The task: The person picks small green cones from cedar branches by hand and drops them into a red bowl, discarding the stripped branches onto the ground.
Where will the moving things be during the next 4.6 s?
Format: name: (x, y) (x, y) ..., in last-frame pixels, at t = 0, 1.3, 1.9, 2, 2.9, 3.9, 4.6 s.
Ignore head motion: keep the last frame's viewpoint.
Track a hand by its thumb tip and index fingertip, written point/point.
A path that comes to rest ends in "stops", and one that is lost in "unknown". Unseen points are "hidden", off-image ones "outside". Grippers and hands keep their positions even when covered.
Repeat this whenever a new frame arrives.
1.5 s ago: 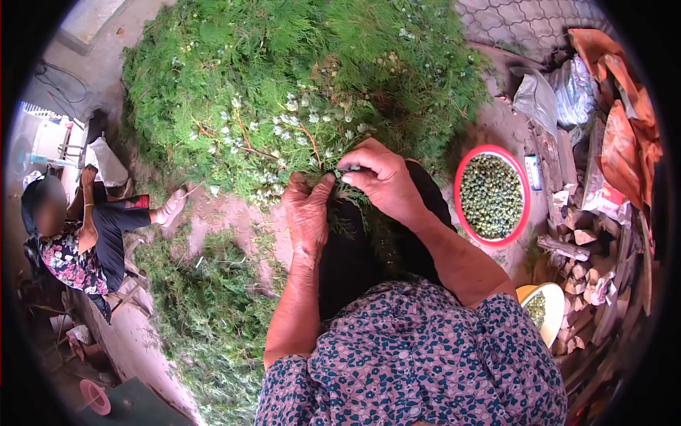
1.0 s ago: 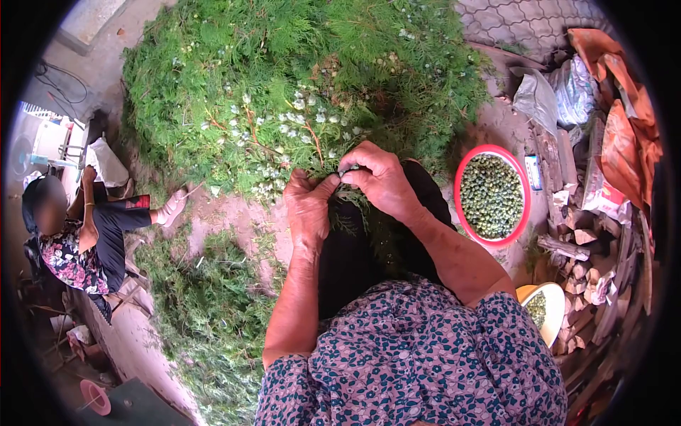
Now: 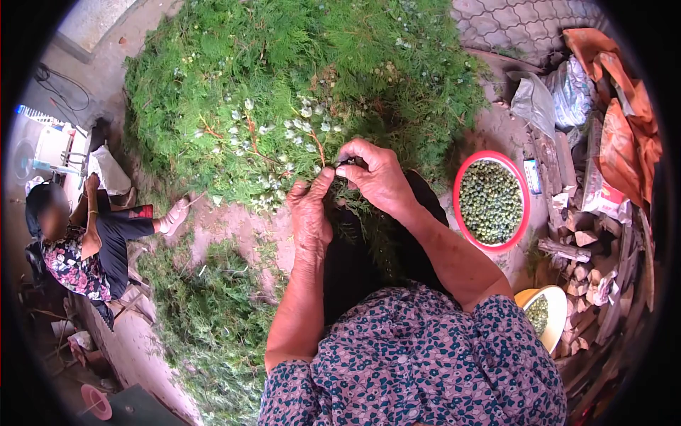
cedar branch with green cones: (296, 162) (301, 161) (313, 161) (314, 161) (306, 163) (300, 166) (300, 175)
left hand: (326, 173)/(323, 170) (337, 173)/(328, 168) (338, 169)/(328, 160) (338, 168)/(329, 159) (353, 178)/(343, 161) (343, 178)/(333, 162) (342, 177)/(335, 165)
right hand: (341, 170)/(337, 158) (341, 163)/(341, 161) (517, 184)/(516, 181) (520, 185)/(520, 182) (354, 162)/(353, 158) (364, 168)/(358, 165) (356, 173)/(353, 170)

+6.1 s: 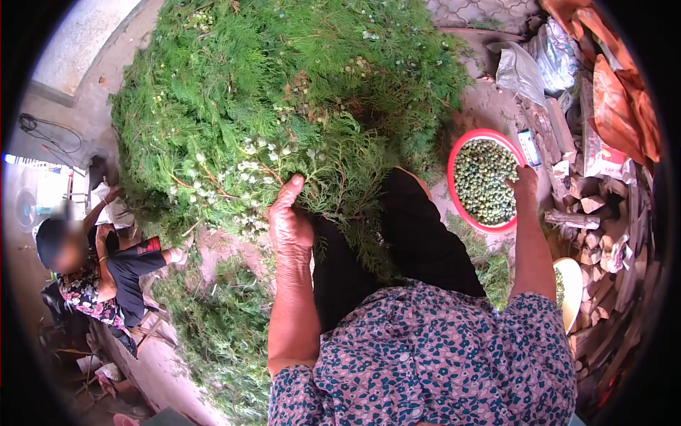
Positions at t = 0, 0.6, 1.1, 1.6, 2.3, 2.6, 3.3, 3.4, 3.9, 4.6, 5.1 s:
cedar branch with green cones: (279, 183) (275, 176) (276, 183) (275, 182) (275, 176) (276, 176) (277, 180) (277, 179) (275, 178) (277, 174) (277, 165)
left hand: (298, 177)/(294, 173) (321, 178)/(304, 162) (317, 183)/(305, 171) (315, 186)/(314, 178) (324, 178)/(309, 163) (323, 182)/(311, 172) (316, 179)/(302, 171) (321, 179)/(309, 171) (310, 177)/(291, 170) (285, 164)/(289, 163) (304, 164)/(299, 159)
right hand: (512, 160)/(511, 157) (324, 172)/(323, 156) (367, 136)/(362, 130) (335, 150)/(330, 145) (324, 174)/(326, 162) (326, 170)/(327, 167) (328, 174)/(323, 168) (329, 170)/(326, 167) (481, 150)/(478, 146) (447, 127)/(441, 119) (340, 156)/(337, 136)

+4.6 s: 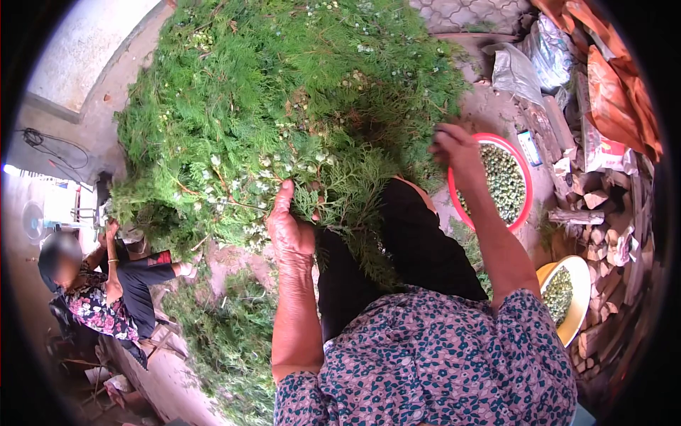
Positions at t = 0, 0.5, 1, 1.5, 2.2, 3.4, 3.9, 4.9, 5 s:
left hand: (286, 180)/(291, 179) (304, 180)/(300, 174) (330, 191)/(318, 174) (332, 189)/(318, 175) (341, 194)/(322, 175) (336, 200)/(322, 185) stops
right hand: (441, 135)/(434, 128) (337, 171)/(333, 151) (350, 174)/(346, 153) (358, 151)/(356, 140) (343, 158)/(348, 148) (382, 133)/(383, 140) (352, 177)/(353, 181) (379, 148)/(375, 149) (377, 150)/(374, 151)

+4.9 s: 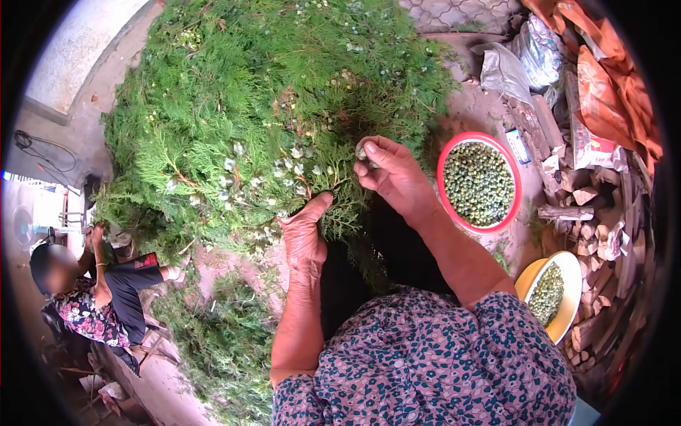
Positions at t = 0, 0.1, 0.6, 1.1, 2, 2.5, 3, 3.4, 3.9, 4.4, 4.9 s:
cedar branch with green cones: (272, 190) (273, 189) (274, 187) (273, 187) (279, 181) (274, 172) (273, 186) (278, 184) (278, 180) (288, 173) (282, 179)
left hand: (329, 199)/(315, 184) (329, 199)/(315, 182) (334, 197)/(315, 180) (320, 195)/(305, 180) (327, 187)/(313, 177) (327, 187)/(328, 183) (337, 192)/(318, 176) (337, 191)/(318, 176) (335, 195)/(322, 179) (343, 196)/(323, 179) (328, 187)/(317, 181)
right hand: (369, 147)/(366, 147) (367, 149)/(364, 149) (341, 189)/(339, 181) (334, 176)/(334, 161) (358, 135)/(354, 135) (372, 148)/(362, 148) (342, 175)/(334, 173) (360, 157)/(354, 152) (346, 178)/(344, 162) (420, 138)/(417, 136) (497, 178)/(513, 170)

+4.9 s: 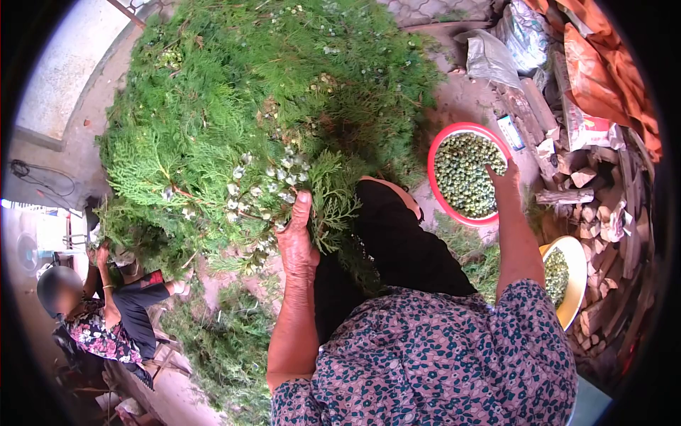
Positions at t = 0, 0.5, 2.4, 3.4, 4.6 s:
cedar branch with green cones: (264, 192) (271, 185) (266, 181) (245, 106) (247, 103)
left hand: (308, 196)/(299, 190) (316, 192)/(302, 186) (309, 191)/(309, 196) (276, 116)/(276, 117) (277, 118)/(273, 114)
right hand: (489, 168)/(504, 158) (480, 141)/(478, 138) (485, 153)/(485, 149) (291, 68)/(291, 67) (304, 68)/(297, 52)

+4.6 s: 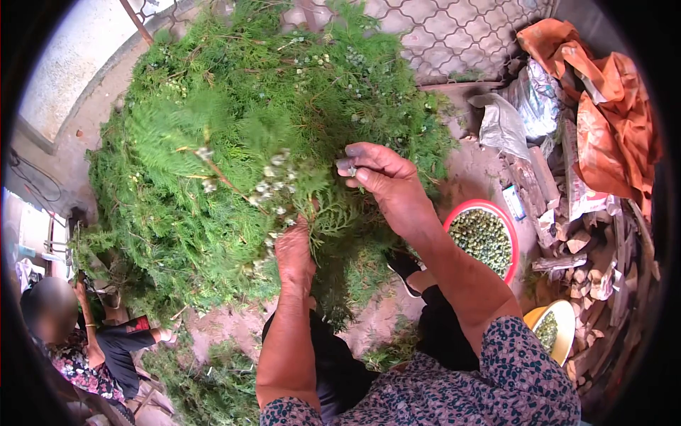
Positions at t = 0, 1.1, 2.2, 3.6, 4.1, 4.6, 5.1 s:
cedar branch with green cones: (271, 186) (271, 186) (274, 188) (288, 182) (287, 180) (280, 189) (281, 193)
left hand: (308, 213)/(301, 203) (317, 202)/(315, 196) (326, 197)/(322, 198) (347, 202)/(340, 196) (339, 206)/(325, 194) (325, 205)/(314, 193) (324, 205)/(313, 199)
right hand: (359, 173)/(351, 148) (371, 158)/(366, 146) (332, 191)/(330, 179) (348, 189)/(346, 176) (349, 182)/(343, 183) (354, 175)/(345, 165) (353, 173)/(348, 174)

